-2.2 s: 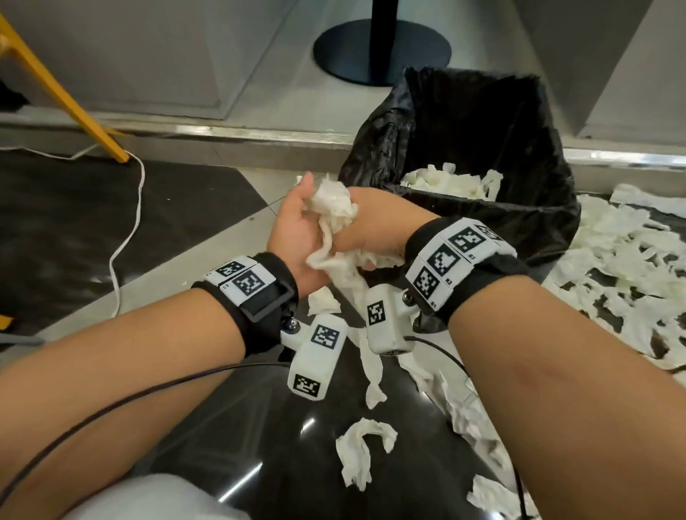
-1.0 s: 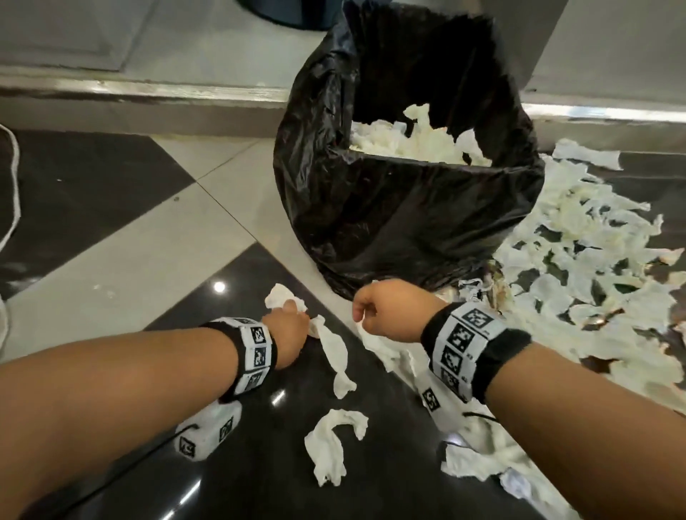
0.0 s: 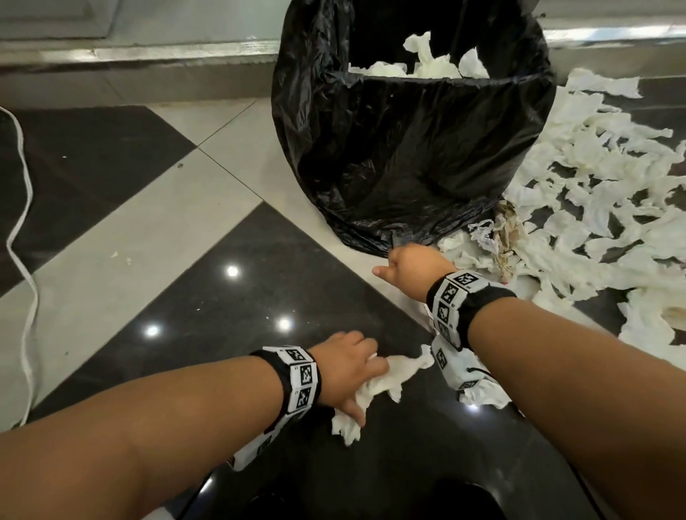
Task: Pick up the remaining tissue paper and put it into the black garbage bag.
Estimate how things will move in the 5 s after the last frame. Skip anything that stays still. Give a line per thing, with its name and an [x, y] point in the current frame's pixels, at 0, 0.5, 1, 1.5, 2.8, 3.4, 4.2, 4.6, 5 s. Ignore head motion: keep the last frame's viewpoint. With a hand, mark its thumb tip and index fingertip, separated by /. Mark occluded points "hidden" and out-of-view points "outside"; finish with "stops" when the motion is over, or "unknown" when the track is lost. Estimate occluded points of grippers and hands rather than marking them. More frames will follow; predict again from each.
bunch of twisted white tissue strips: [370, 391] [379, 362] [390, 161] hidden hidden hidden hidden hidden hidden
crumpled white tissue bunch: hidden [464, 324] [464, 324] [464, 324] [349, 354] [309, 328] outside [499, 47] hidden
small white tissue bunch: hidden hidden hidden hidden [461, 302] outside [487, 36] hidden hidden
white tissue strip with bluish paper ball: [497, 394] [497, 394] [497, 394] [497, 394] [497, 394] [497, 394] [497, 394] [497, 394] [517, 393]
left hand: [363, 422]/[379, 366] [376, 370]/[360, 368] [386, 159]/[411, 157] [400, 318]/[411, 308] [349, 325]/[355, 326] [314, 305]/[300, 310] outside [551, 162]/[592, 132] [518, 449]/[530, 438]
right hand: [375, 266]/[396, 271] [416, 280]/[428, 285] [480, 235]/[499, 225] [564, 363]/[545, 355] [474, 304]/[454, 292] outside [568, 253]/[550, 239] [601, 292]/[579, 274] [588, 366]/[557, 351]

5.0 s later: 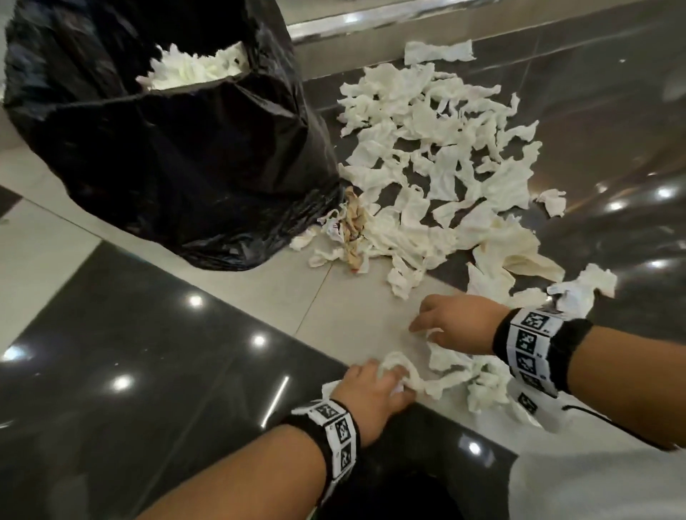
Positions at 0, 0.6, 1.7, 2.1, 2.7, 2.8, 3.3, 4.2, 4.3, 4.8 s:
white tissue strip with bluish paper ball: [391, 373] [346, 334] [125, 189] [44, 23] hidden hidden hidden hidden hidden hidden
white and brown tissue bunch: [352, 227] [352, 227] [336, 201] [362, 162] outside outside [196, 65] stops
crumpled white tissue bunch: hidden hidden hidden hidden [390, 243] [390, 243] [390, 243] [390, 243] [390, 243] [407, 251]
bunch of torn white tissue: hidden hidden [427, 329] [427, 329] [427, 329] [427, 329] [427, 329] [441, 261] [440, 244] [494, 257]
left hand: [375, 434]/[393, 418] [345, 336]/[338, 334] [117, 199]/[114, 197] outside outside outside [189, 267]/[204, 246] [291, 336]/[291, 319] [321, 327]/[322, 309] [412, 294]/[421, 228]
right hand: [427, 335]/[405, 326] [411, 293]/[399, 293] [340, 211]/[335, 187] [360, 168]/[357, 163] outside outside [403, 125]/[387, 121] [442, 252]/[416, 251] [427, 239]/[413, 231] [496, 255]/[488, 248]

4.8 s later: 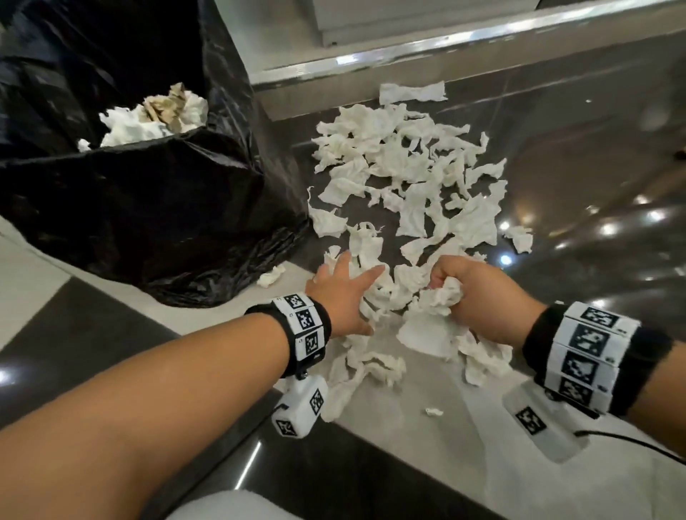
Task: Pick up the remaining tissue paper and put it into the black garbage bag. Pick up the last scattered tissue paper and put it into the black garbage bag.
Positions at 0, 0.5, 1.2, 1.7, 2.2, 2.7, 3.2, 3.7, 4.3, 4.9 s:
crumpled white tissue bunch: [370, 289] [345, 300] [307, 345] [320, 358] [217, 369] outside [52, 79] hidden hidden hidden
bunch of torn white tissue: [439, 306] [460, 296] [384, 301] [375, 355] [274, 302] [314, 284] outside [149, 108] [149, 108] hidden
white and beige tissue bunch: [471, 282] [471, 282] [471, 282] [471, 282] [471, 282] [471, 282] [471, 282] [471, 282] [471, 282] [455, 308]
bunch of long white tissue pieces: hidden hidden hidden hidden hidden hidden hidden hidden [567, 327] [536, 336]
left hand: [372, 334]/[383, 268] [339, 322]/[352, 316] [280, 355]/[286, 349] [302, 359]/[314, 343] [208, 366]/[212, 363] outside outside outside [391, 254]/[402, 246] [447, 323]/[452, 310]
right hand: [447, 300]/[435, 295] [455, 292]/[441, 288] [385, 295]/[383, 290] [367, 346]/[365, 341] [283, 293]/[264, 284] [303, 279]/[297, 283] outside outside [545, 264]/[538, 268] [536, 359]/[519, 319]

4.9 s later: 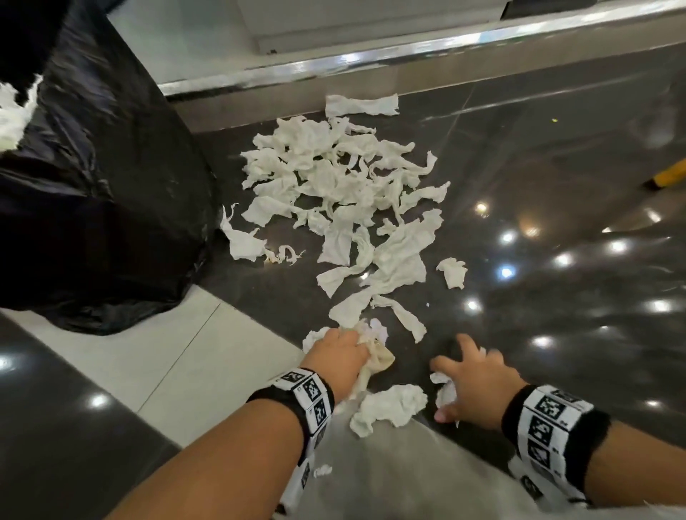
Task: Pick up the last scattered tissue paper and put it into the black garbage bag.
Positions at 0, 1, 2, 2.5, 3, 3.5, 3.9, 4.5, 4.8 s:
white and beige tissue bunch: [364, 348] [272, 331] outside outside hidden hidden hidden hidden hidden
bunch of long white tissue pieces: [445, 388] [331, 476] [333, 168] outside outside outside hidden hidden hidden
bunch of ragged white tissue scraps: [243, 242] [243, 242] [243, 242] [243, 242] [243, 242] [243, 242] [253, 246] [234, 252] [228, 257]
large white tissue bunch: [343, 236] [343, 236] [343, 236] [343, 236] [343, 236] [343, 236] [343, 236] [339, 237] [327, 205]
left hand: [349, 367]/[361, 351] [267, 320]/[264, 324] outside outside outside [278, 255]/[276, 216] [299, 308]/[292, 271] [268, 239]/[272, 242] [269, 302]/[246, 276]
right hand: [435, 417]/[431, 367] [356, 474]/[349, 470] [346, 166]/[341, 169] outside [195, 89]/[172, 69] [398, 323]/[386, 319] [414, 269]/[432, 243] [324, 225]/[339, 200] [321, 195]/[328, 199]

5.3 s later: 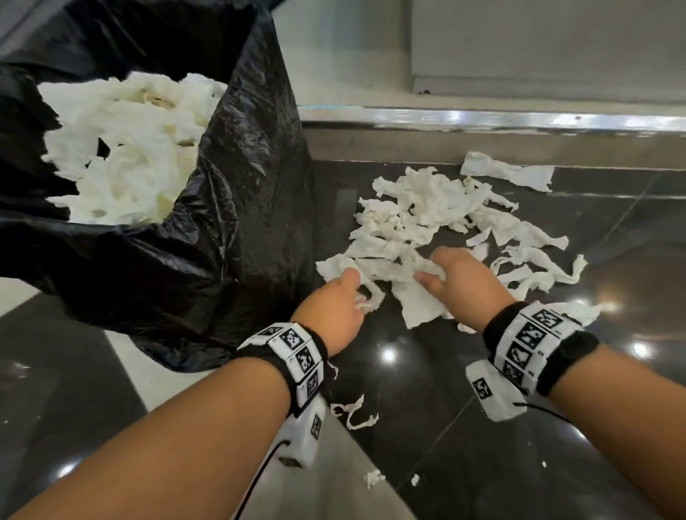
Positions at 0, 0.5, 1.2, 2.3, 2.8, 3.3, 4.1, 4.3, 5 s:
bunch of ragged white tissue scraps: [348, 273] [363, 266] [391, 379] outside [82, 130] [82, 130] hidden hidden hidden
large white tissue bunch: [420, 287] [456, 307] [485, 317] [97, 46] [151, 120] [151, 120] hidden hidden hidden
thin white tissue shreds: [354, 413] [354, 413] [354, 413] [354, 413] [354, 413] [343, 398] [345, 359] [377, 401] [400, 425]
left hand: [361, 303]/[356, 286] [388, 306]/[380, 280] [377, 383]/[388, 367] [20, 46]/[48, 59] [289, 268]/[294, 255] [330, 386]/[339, 378] [328, 383]/[327, 377] [363, 412]/[369, 408] [395, 423]/[395, 421]
right hand: [417, 272]/[426, 267] [458, 302]/[465, 285] [482, 315]/[463, 264] outside [373, 187]/[346, 172] [461, 378]/[451, 371] [451, 370]/[439, 366] [451, 373]/[439, 368] [506, 345]/[505, 302]

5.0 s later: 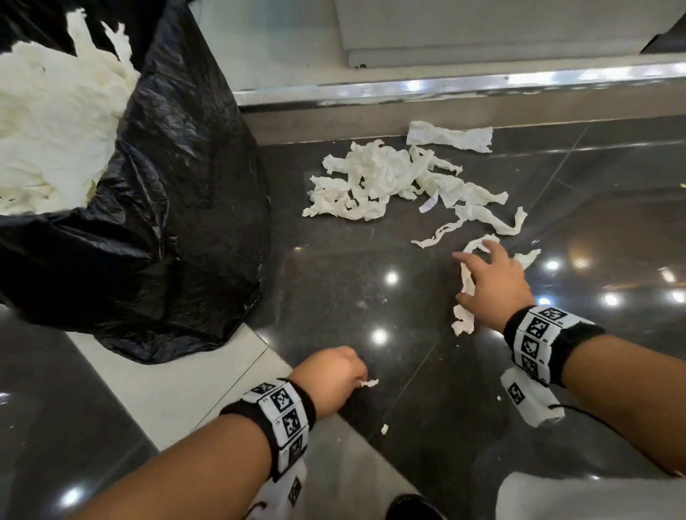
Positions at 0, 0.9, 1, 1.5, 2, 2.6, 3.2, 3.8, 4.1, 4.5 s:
pair of white tissue strips: [477, 279] [380, 31] outside outside hidden hidden hidden hidden hidden hidden
tangled white tissue clump: [362, 180] [362, 180] [362, 180] [362, 180] [362, 180] [375, 174] [373, 188] [375, 178] [371, 193] [369, 180]
bunch of narrow white tissue strips: [477, 214] [477, 214] [477, 214] [477, 214] [477, 214] [477, 214] [459, 218] [464, 204] [483, 219] [455, 191]
left hand: [360, 380]/[361, 380] [35, 98]/[34, 88] [67, 127]/[64, 121] [105, 132]/[120, 138] outside [357, 182]/[366, 167] [343, 215]/[347, 222] [366, 207]/[383, 190] [370, 225]/[364, 223] [352, 198]/[358, 201]
right hand: [457, 297]/[453, 257] [393, 73]/[393, 69] outside outside [273, 42]/[270, 32] [463, 328]/[449, 325] [444, 220]/[437, 206] [477, 189]/[471, 185] [481, 225]/[493, 210] [472, 183]/[462, 172]

